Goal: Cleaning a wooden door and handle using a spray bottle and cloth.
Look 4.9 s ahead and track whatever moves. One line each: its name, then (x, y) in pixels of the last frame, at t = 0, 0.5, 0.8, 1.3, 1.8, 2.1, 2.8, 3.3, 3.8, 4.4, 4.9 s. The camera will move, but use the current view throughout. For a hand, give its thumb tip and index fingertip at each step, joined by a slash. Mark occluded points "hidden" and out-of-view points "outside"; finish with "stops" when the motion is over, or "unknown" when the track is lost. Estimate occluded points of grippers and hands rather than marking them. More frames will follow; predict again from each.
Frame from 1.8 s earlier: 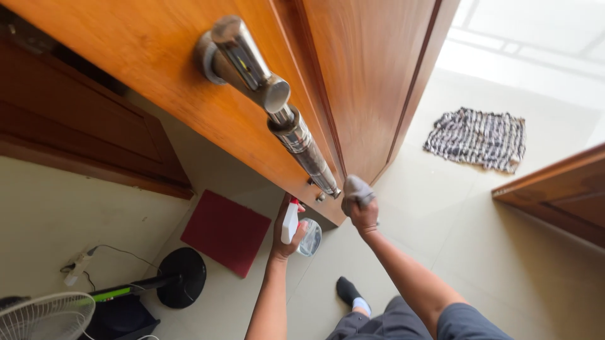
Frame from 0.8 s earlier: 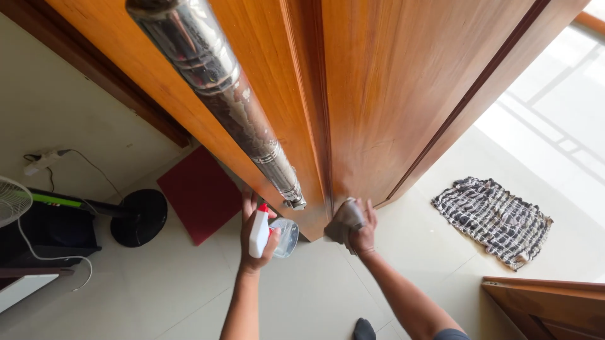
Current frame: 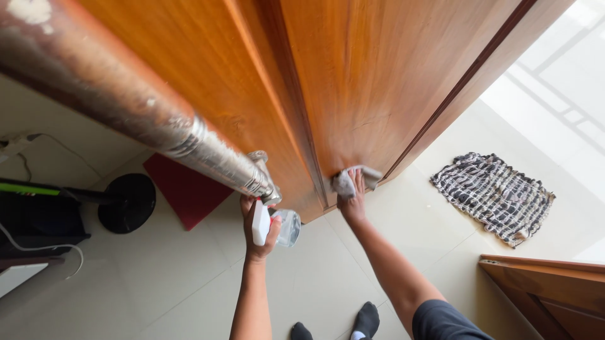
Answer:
clear spray bottle with white and red trigger head: (273, 225) (283, 219) (284, 218) (281, 220) (280, 225) (319, 238) (322, 231) (287, 231) (287, 225) (290, 236) (291, 238)
grey cleaning cloth: (352, 180) (402, 97) (384, 153) (422, 128) (352, 199) (361, 268) (378, 231) (381, 166) (405, 155) (355, 186) (353, 181)
left hand: (278, 218)/(263, 190) (288, 213)/(279, 194) (289, 213)/(282, 199) (286, 216)/(277, 199) (286, 221)/(278, 210) (326, 230)/(318, 216) (337, 224)/(330, 215) (293, 222)/(283, 205) (296, 217)/(287, 201) (298, 227)/(294, 214) (301, 233)/(296, 213)
right hand: (342, 190)/(345, 174) (388, 96)/(396, 74) (377, 151)/(383, 142) (407, 133)/(413, 121) (358, 196)/(361, 192) (373, 259)/(376, 256) (385, 225)/(387, 219) (372, 164)/(381, 156) (402, 152)/(410, 143) (352, 186)/(362, 180) (337, 173)/(337, 176)

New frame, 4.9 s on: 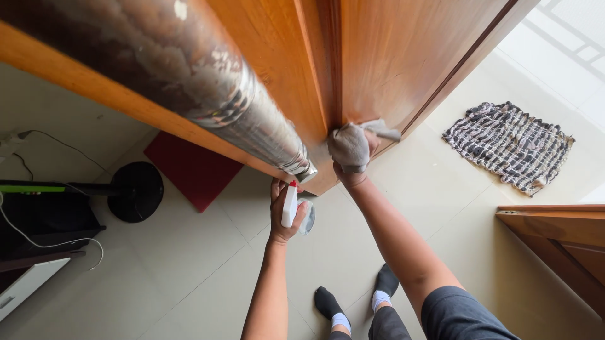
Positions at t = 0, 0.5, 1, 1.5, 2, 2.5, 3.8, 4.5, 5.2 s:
clear spray bottle with white and red trigger head: (296, 210) (290, 202) (286, 200) (301, 206) (283, 208) (319, 236) (300, 218) (359, 198) (307, 209)
grey cleaning cloth: (354, 144) (341, 163) (326, 178) (356, 145) (345, 169) (400, 165) (401, 142) (379, 194) (317, 191)
left hand: (306, 203)/(299, 184) (301, 202)/(301, 186) (294, 203)/(296, 186) (309, 205)/(310, 191) (289, 211)/(285, 196) (327, 234)/(326, 221) (304, 210)/(297, 200) (364, 198)/(359, 184) (314, 205)/(308, 194)
right hand: (337, 137)/(337, 140) (320, 152)/(319, 146) (322, 187)/(321, 174) (338, 149)/(367, 133) (330, 173)/(341, 162) (407, 165)/(411, 156) (394, 143)/(395, 136) (380, 194)/(381, 185) (329, 186)/(326, 181)

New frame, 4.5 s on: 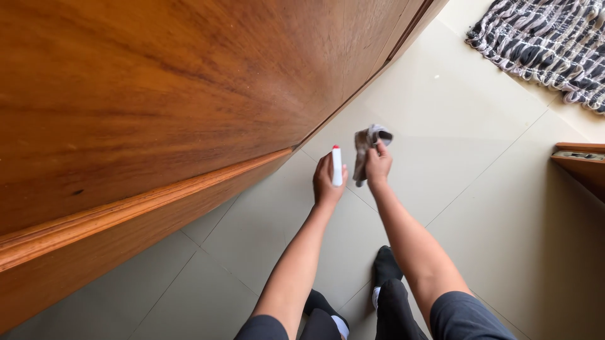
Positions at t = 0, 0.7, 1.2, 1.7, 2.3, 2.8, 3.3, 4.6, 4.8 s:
clear spray bottle with white and red trigger head: (337, 168) (277, 196) (266, 204) (267, 198) (266, 200) (253, 212) (257, 213) (255, 209) (254, 206)
grey cleaning cloth: (369, 146) (295, 159) (343, 106) (331, 137) (298, 159) (307, 148) (388, 86) (353, 94) (332, 108)
left hand: (344, 166)/(335, 149) (285, 188)/(274, 177) (269, 194)/(259, 183) (272, 189)/(262, 176) (272, 191)/(259, 175) (260, 206)/(256, 195) (263, 207)/(256, 197) (258, 200)/(246, 191) (257, 198)/(247, 189)
right hand: (371, 147)/(370, 135) (307, 149)/(303, 143) (348, 107)/(348, 91) (339, 125)/(336, 114) (292, 172)/(294, 160) (298, 155)/(294, 147) (392, 80)/(399, 65) (358, 84)/(356, 75) (336, 107)/(333, 99)

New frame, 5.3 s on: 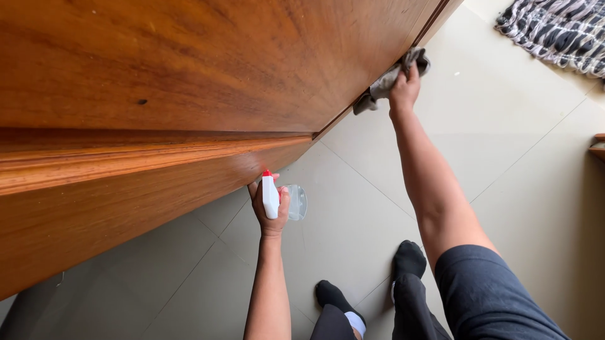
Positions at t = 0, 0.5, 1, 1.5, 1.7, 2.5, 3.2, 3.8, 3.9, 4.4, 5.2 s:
clear spray bottle with white and red trigger head: (280, 198) (276, 201) (279, 199) (270, 202) (274, 198) (295, 275) outside outside outside outside outside
grey cleaning cloth: (390, 79) (314, 152) (389, 74) (405, 69) (373, 92) (376, 221) outside outside outside outside hidden
left hand: (284, 189)/(277, 175) (281, 193)/(277, 178) (283, 190)/(279, 176) (276, 192)/(271, 176) (279, 191)/(275, 177) (305, 265)/(299, 243) outside outside outside outside unknown
right hand: (401, 69)/(404, 54) (327, 140)/(326, 132) (377, 82)/(384, 68) (395, 79)/(401, 59) (368, 99)/(377, 80) (410, 220)/(380, 194) (488, 313)/(509, 274) outside outside outside unknown

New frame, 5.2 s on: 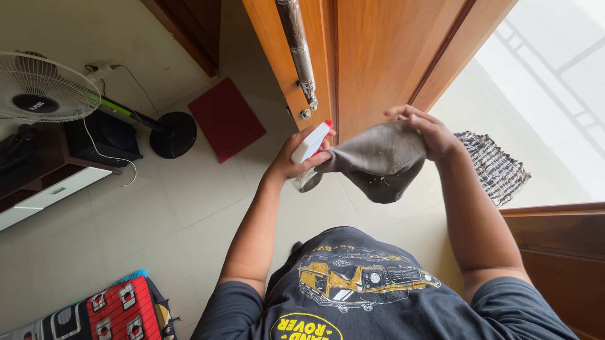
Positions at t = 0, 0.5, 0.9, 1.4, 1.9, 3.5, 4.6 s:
clear spray bottle with white and red trigger head: (309, 151) (295, 144) (328, 167) (326, 162) (361, 63) (277, 100) (277, 99)
grey cleaning cloth: (376, 159) (361, 157) (349, 155) (355, 167) (386, 178) outside outside
left hand: (328, 156)/(331, 134) (313, 137)/(305, 121) (346, 157)/(333, 140) (346, 163)/(345, 137) (392, 45)/(381, 21) (285, 86)/(277, 43) (284, 86)/(280, 62)
right hand: (407, 117)/(389, 116) (396, 130)/(365, 124) (364, 140)/(343, 136) (367, 152)/(346, 153) (403, 159)/(386, 159) outside outside

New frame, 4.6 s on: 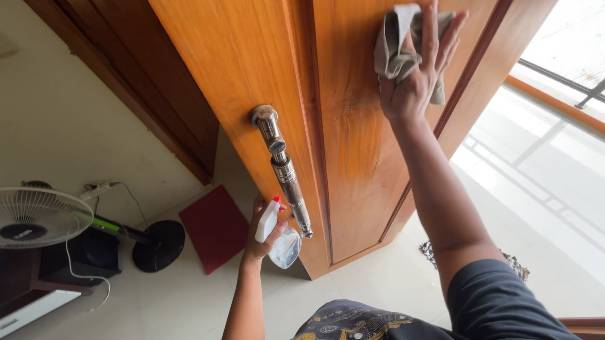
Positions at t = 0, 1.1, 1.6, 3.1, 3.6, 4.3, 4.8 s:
grey cleaning cloth: (405, 49) (438, 86) (392, 204) (342, 99) (336, 156) (353, 147) (328, 109)
left hand: (285, 224)/(281, 202) (292, 224)/(287, 201) (297, 226)/(290, 203) (290, 223)/(283, 203) (291, 218)/(285, 197) (293, 216)/(287, 192) (287, 218)/(283, 195)
right hand: (390, 55)/(400, 17) (434, 80)/(448, 64) (399, 193)/(407, 196) (330, 118)/(341, 102) (325, 170)/(320, 155) (355, 155)/(351, 140) (303, 124)/(307, 99)

